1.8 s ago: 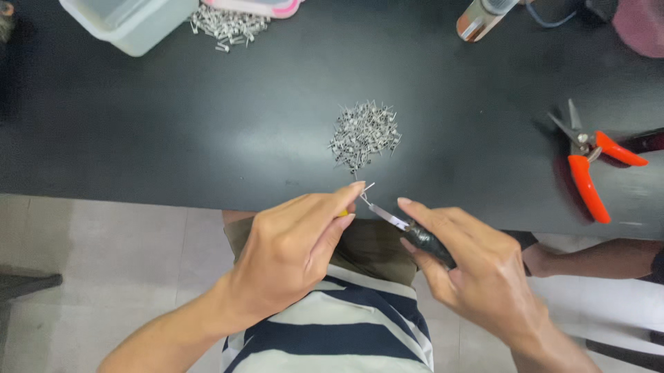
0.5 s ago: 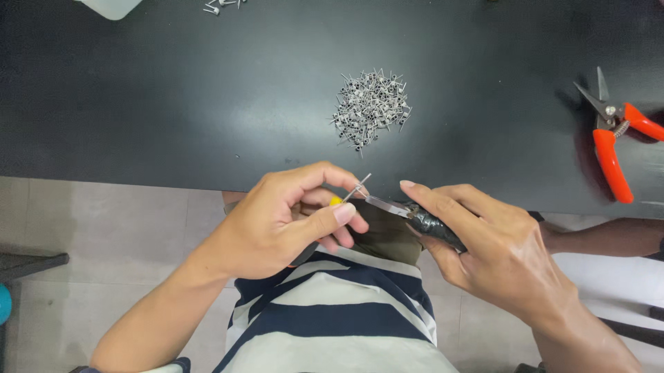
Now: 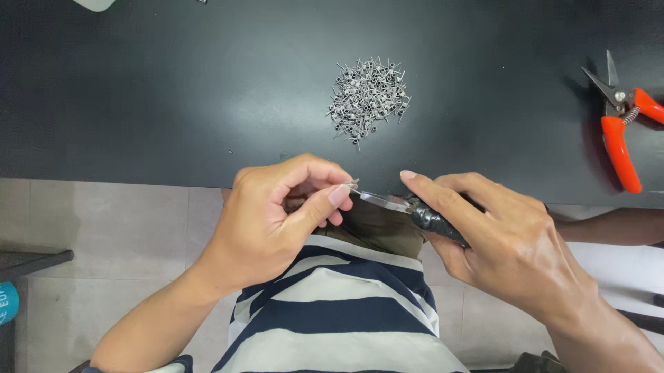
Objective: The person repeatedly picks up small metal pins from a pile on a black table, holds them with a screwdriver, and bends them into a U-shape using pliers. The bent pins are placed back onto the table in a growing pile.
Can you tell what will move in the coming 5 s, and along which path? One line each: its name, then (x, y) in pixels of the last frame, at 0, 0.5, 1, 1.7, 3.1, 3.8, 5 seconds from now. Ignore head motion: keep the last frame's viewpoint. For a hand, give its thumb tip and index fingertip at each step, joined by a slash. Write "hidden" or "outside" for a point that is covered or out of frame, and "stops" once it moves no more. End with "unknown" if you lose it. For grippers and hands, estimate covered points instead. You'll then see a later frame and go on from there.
pliers with black taped handles: (428, 216) (430, 220) (428, 231) (428, 212) (439, 232) (437, 244) (464, 280)
yellow and black screwdriver: (303, 207) (299, 206) (299, 208) (324, 185) (309, 250) hidden hidden
small coiled metal pin: (353, 186) (349, 185) (351, 193) (363, 165) (361, 209) (360, 211) (331, 273)
left hand: (343, 192)/(348, 193) (340, 187)/(344, 187) (338, 192)/(345, 192) (317, 185)/(362, 172) (350, 223)/(359, 215) (347, 211)/(357, 217) (334, 266)/(327, 250)
right hand: (449, 217)/(409, 181) (450, 223)/(413, 182) (438, 232)/(415, 190) (416, 222)/(411, 184) (443, 226)/(421, 195) (430, 242)/(419, 205) (450, 249)/(431, 227)

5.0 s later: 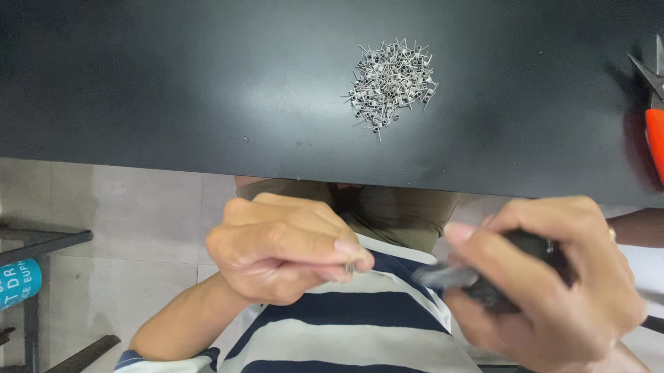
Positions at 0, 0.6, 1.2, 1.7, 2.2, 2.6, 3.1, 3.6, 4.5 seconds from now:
pliers with black taped handles: (493, 282) (472, 270) (471, 271) (474, 271) (493, 265) (486, 276) (477, 282) stops
small coiled metal pin: (351, 269) (359, 299) (362, 291) (356, 291) (358, 299) (367, 303) (366, 300) (365, 306) (366, 309)
left hand: (354, 263)/(348, 246) (362, 285)/(360, 279) (361, 270)/(360, 272) (353, 271)/(355, 272) (358, 280)/(354, 279) (347, 292)/(355, 293) (364, 281)/(353, 285) (362, 282)/(355, 286) (362, 282)/(365, 291)
right hand: (477, 247)/(459, 223) (445, 242)/(411, 244) (459, 249)/(413, 242) (436, 268)/(417, 241) (481, 233)/(444, 223) (444, 265)/(428, 243) (432, 275)/(415, 253) (433, 271)/(414, 249) (446, 265)/(410, 258)

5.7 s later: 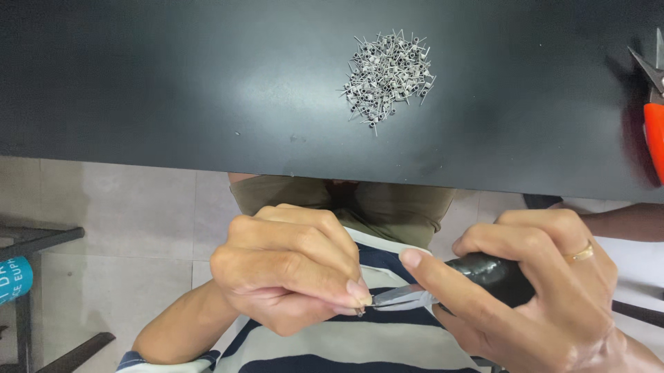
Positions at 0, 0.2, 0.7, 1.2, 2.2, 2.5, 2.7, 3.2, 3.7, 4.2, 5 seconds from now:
pliers with black taped handles: (472, 280) (472, 281) (486, 291) (457, 212) (390, 249) (389, 248) (392, 247) (392, 253) (389, 254) (394, 257) (451, 214)
yellow and black screwdriver: hidden hidden hidden (359, 227) (346, 191) (346, 190) (352, 191) (354, 191) (350, 196) (346, 203) (369, 208)
small coiled metal pin: (361, 310) (362, 308) (385, 264) (404, 225) (379, 187) (379, 188) (385, 187) (387, 188) (382, 191) (379, 202) (406, 209)
left hand: (363, 292)/(360, 294) (362, 290)/(358, 290) (372, 291)/(367, 288) (368, 240)/(407, 221) (364, 205)/(380, 189) (365, 199)/(376, 190) (370, 197)/(378, 188) (369, 197)/(382, 190) (366, 203)/(376, 189) (365, 214)/(376, 204) (393, 226)/(410, 211)
right hand: (435, 248)/(408, 255) (434, 252)/(409, 255) (449, 260)/(440, 233) (426, 216)/(426, 195) (385, 253)/(357, 225) (383, 249)/(354, 233) (386, 247)/(367, 239) (386, 257)/(358, 237) (384, 255)/(362, 244) (388, 261)/(359, 242) (429, 233)/(431, 192)

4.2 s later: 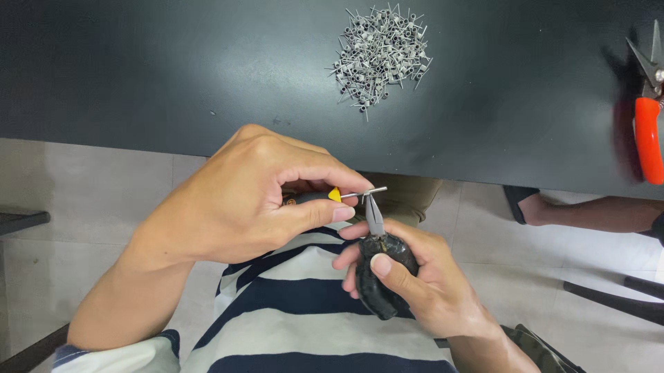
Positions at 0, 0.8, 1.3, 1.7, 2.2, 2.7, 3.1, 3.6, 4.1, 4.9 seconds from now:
pliers with black taped handles: (381, 253) (443, 209) (422, 219) (398, 235) (396, 236) (392, 242) (577, 155) (562, 89) (572, 90) (587, 94)
yellow and black screwdriver: (332, 196) (357, 203) (261, 139) (221, 106) (222, 73) (117, 1) (193, 5) (231, 37) (238, 1) outside
small coiled metal pin: (367, 195) (397, 204) (304, 138) (279, 101) (275, 106) outside hidden hidden hidden hidden
left hand: (352, 209)/(365, 197) (383, 222)/(401, 206) (284, 160)/(310, 136) (236, 124)/(285, 84) (264, 95)/(254, 54) (174, 15)/outside (206, 15)/outside (240, 41)/outside (246, 18)/outside outside
right hand: (375, 257)/(344, 236) (419, 229)/(422, 185) (422, 232)/(407, 193) (419, 241)/(380, 214) (430, 239)/(376, 216) (424, 240)/(372, 222) (601, 154)/(558, 120) (543, 87)/(572, 57) (549, 89)/(579, 61) (566, 90)/(594, 63)

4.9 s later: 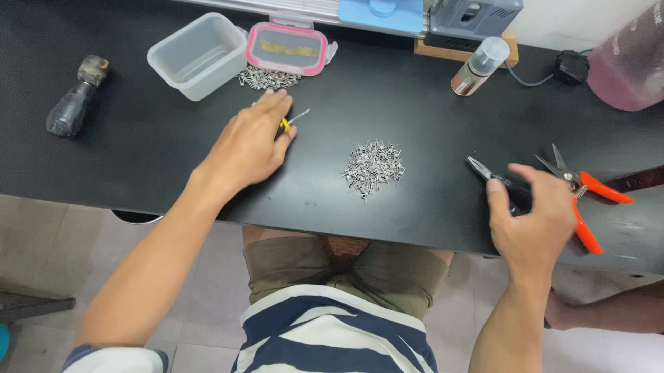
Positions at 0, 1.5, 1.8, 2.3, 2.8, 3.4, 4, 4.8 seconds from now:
pliers with black taped handles: (503, 188) (506, 194) (506, 194) (506, 194) (494, 189) (433, 241) (417, 240) (429, 252)
yellow and black screwdriver: (284, 125) (359, 251) (372, 257) (371, 254) (360, 233) (364, 217) (364, 222) (358, 222)
small coiled metal pin: hidden (408, 242) (409, 249) (391, 250) (379, 224) (383, 198) (384, 206) (378, 209)
left hand: (290, 134)/(289, 107) (366, 260)/(380, 247) (381, 268)/(396, 254) (379, 262)/(392, 253) (368, 240)/(387, 224) (367, 221)/(386, 191) (371, 231)/(384, 195) (368, 232)/(379, 202)
right hand: (493, 186)/(505, 171) (413, 232)/(427, 231) (408, 249)/(413, 246) (392, 249)/(392, 249) (490, 208)/(493, 163) (422, 237)/(425, 211) (413, 232)/(414, 210) (433, 247)/(424, 227)

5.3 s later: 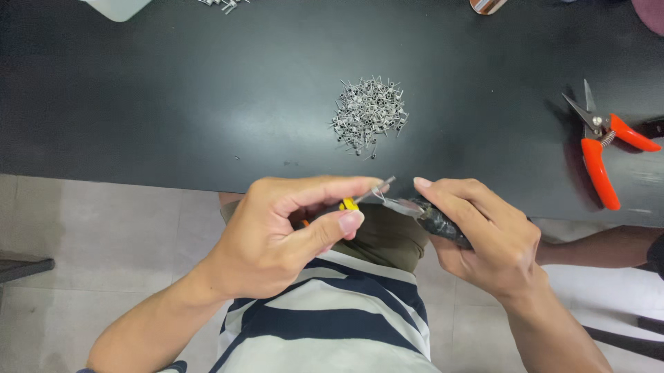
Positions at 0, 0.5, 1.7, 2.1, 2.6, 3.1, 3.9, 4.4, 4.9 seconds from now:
pliers with black taped handles: (436, 221) (436, 225) (435, 232) (436, 232) (433, 233) (433, 240) (461, 264) (445, 270) (443, 276)
yellow and black screwdriver: (348, 205) (347, 208) (347, 209) (339, 214) (317, 219) (310, 214) (300, 233) hidden hidden
small coiled metal pin: (378, 192) (375, 198) (371, 197) (366, 201) (358, 206) (358, 208) (340, 232) (349, 289) (352, 293)
left hand: (354, 218)/(377, 188) (355, 219)/(373, 190) (358, 222)/(371, 196) (356, 223)/(365, 212) (349, 210)/(353, 214) (352, 208)/(354, 214) (335, 223)/(338, 217) (351, 285)/(351, 271) (350, 277)/(353, 274)
right hand: (429, 207)/(420, 188) (432, 206)/(421, 193) (438, 220)/(421, 196) (447, 225)/(419, 200) (445, 227)/(417, 202) (442, 235)/(418, 210) (440, 273)/(424, 222) (415, 259)/(400, 252) (411, 272)/(392, 253)

